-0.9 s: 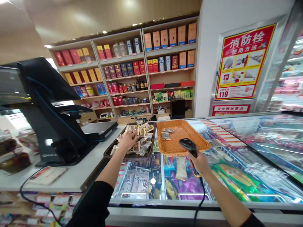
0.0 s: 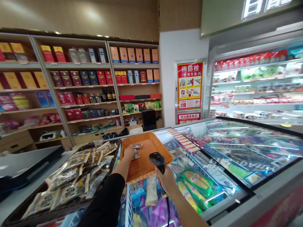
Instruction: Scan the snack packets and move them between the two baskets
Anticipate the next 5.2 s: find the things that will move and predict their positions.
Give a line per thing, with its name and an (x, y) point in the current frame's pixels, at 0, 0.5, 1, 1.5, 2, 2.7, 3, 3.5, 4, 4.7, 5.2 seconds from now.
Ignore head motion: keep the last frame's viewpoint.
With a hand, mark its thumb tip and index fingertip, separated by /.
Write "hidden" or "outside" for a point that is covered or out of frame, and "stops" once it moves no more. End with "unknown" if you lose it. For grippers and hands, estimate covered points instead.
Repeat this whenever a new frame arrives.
black handheld barcode scanner: (158, 161) (158, 162) (151, 167) (152, 168) (152, 167) (153, 168) (157, 162) (159, 159) (158, 157) (144, 173) (146, 170)
small clear snack packet: (135, 154) (136, 152) (136, 150) (136, 151) (131, 148) (35, 199) (35, 193) hidden hidden hidden hidden
small clear snack packet: (137, 146) (137, 146) (137, 146) (137, 146) (137, 146) (137, 146) (137, 146) (138, 147) (137, 147) (134, 152) (135, 150)
right hand: (155, 167)/(157, 170) (155, 169)/(155, 171) (150, 177)/(151, 177) (151, 177)/(152, 177) (151, 176)/(153, 178) (151, 177)/(156, 182) (153, 169)/(156, 173) (156, 164)/(157, 168) (156, 163)/(158, 167) (143, 185)/(143, 181) (145, 180)/(147, 183)

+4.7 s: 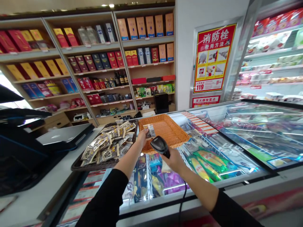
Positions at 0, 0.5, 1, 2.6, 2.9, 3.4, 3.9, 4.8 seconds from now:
black handheld barcode scanner: (161, 146) (163, 145) (167, 143) (214, 135) (215, 134) (162, 138) (162, 138) (164, 141)
small clear snack packet: (150, 131) (150, 129) (140, 125) (193, 126) (175, 121) (152, 131) hidden hidden
left hand: (150, 129)/(150, 129) (150, 128)/(150, 126) (142, 127)/(145, 123) (194, 130)/(191, 128) (174, 123)/(174, 123) (155, 134)/(154, 132) unknown
right hand: (161, 155)/(161, 152) (162, 152)/(164, 154) (165, 150)/(168, 153) (210, 133)/(211, 138) (211, 135)/(211, 139) (158, 141)/(159, 147) (159, 142)/(159, 148) (160, 145)/(161, 147)

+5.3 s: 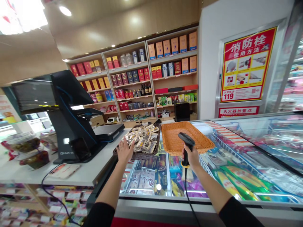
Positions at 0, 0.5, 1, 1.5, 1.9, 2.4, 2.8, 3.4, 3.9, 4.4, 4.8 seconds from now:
black handheld barcode scanner: (187, 142) (187, 142) (189, 143) (187, 142) (187, 142) (187, 143) (185, 143) (176, 145) (177, 145) (179, 143) (180, 144)
small clear snack packet: hidden hidden hidden hidden hidden (140, 144) (144, 140) (162, 132) (164, 131) (168, 135) (172, 146)
left hand: (133, 143)/(124, 138) (134, 139)/(124, 136) (141, 149)/(151, 143) (142, 146)/(151, 143) (156, 149)/(154, 145) (142, 149)/(143, 142) (142, 140)/(141, 140) (164, 132)/(163, 132) (165, 133)/(164, 131) (168, 134)/(166, 129) (167, 136)/(168, 134)
right hand: (183, 144)/(184, 149) (184, 145)/(184, 149) (185, 145)/(186, 148) (184, 145)/(185, 149) (183, 145)/(185, 149) (183, 146)/(185, 151) (182, 147)/(182, 150) (175, 151)/(176, 153) (175, 150)/(177, 155) (177, 149)/(179, 153) (178, 148)/(178, 151)

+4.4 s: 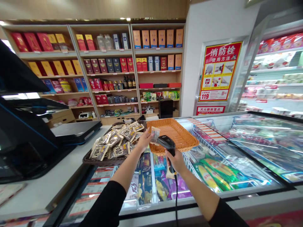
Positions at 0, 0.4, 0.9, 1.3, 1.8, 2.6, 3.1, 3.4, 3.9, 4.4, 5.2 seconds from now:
black handheld barcode scanner: (167, 144) (168, 144) (168, 144) (167, 145) (168, 144) (165, 145) (165, 147) (164, 147) (169, 144) (171, 143) (173, 143)
small clear snack packet: (155, 134) (159, 146) (159, 146) (159, 146) (159, 146) hidden hidden hidden hidden hidden hidden
small clear snack packet: hidden hidden hidden hidden hidden (151, 134) (151, 135) (151, 135) (159, 145) stops
left hand: (155, 134)/(152, 128) (154, 136)/(155, 133) (153, 137)/(156, 136) (152, 139)/(156, 137) (129, 140)/(129, 130) (151, 132)/(148, 138) (151, 132)/(149, 138) (150, 132)/(149, 137) (150, 139)/(152, 132) (125, 153)/(129, 146) (128, 140)/(131, 129)

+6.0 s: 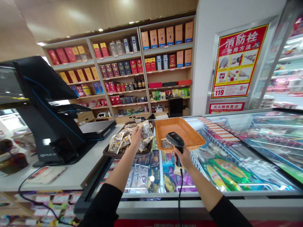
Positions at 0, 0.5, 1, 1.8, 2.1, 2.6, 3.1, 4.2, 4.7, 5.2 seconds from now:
black handheld barcode scanner: (176, 141) (167, 146) (176, 143) (191, 138) (194, 138) (185, 140) (184, 141) (173, 141) (191, 138) (202, 138)
small clear snack packet: (146, 130) (153, 133) (153, 133) (178, 140) hidden hidden hidden hidden hidden hidden
small clear snack packet: hidden hidden hidden hidden hidden hidden (142, 138) hidden (163, 127) (188, 132)
left hand: (143, 127)/(144, 126) (152, 129)/(152, 130) (152, 129)/(151, 131) (181, 146)/(180, 139) (183, 143)/(183, 137) (146, 138)/(142, 139) (143, 139)/(141, 142) unknown
right hand: (174, 147)/(175, 154) (166, 153)/(168, 154) unknown

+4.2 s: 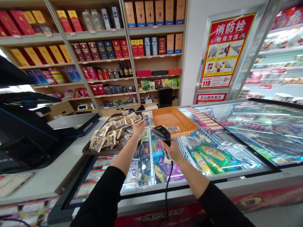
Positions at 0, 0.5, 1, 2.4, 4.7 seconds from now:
black handheld barcode scanner: (162, 134) (180, 129) (192, 129) (168, 137) (187, 129)
small clear snack packet: hidden (152, 119) (178, 124) (177, 128) hidden
small clear snack packet: hidden hidden hidden (134, 130) (164, 129)
right hand: (160, 142)/(163, 146) (178, 130)/(177, 132) (193, 128)/(188, 131) (167, 138)/(166, 140) (187, 130)/(180, 133)

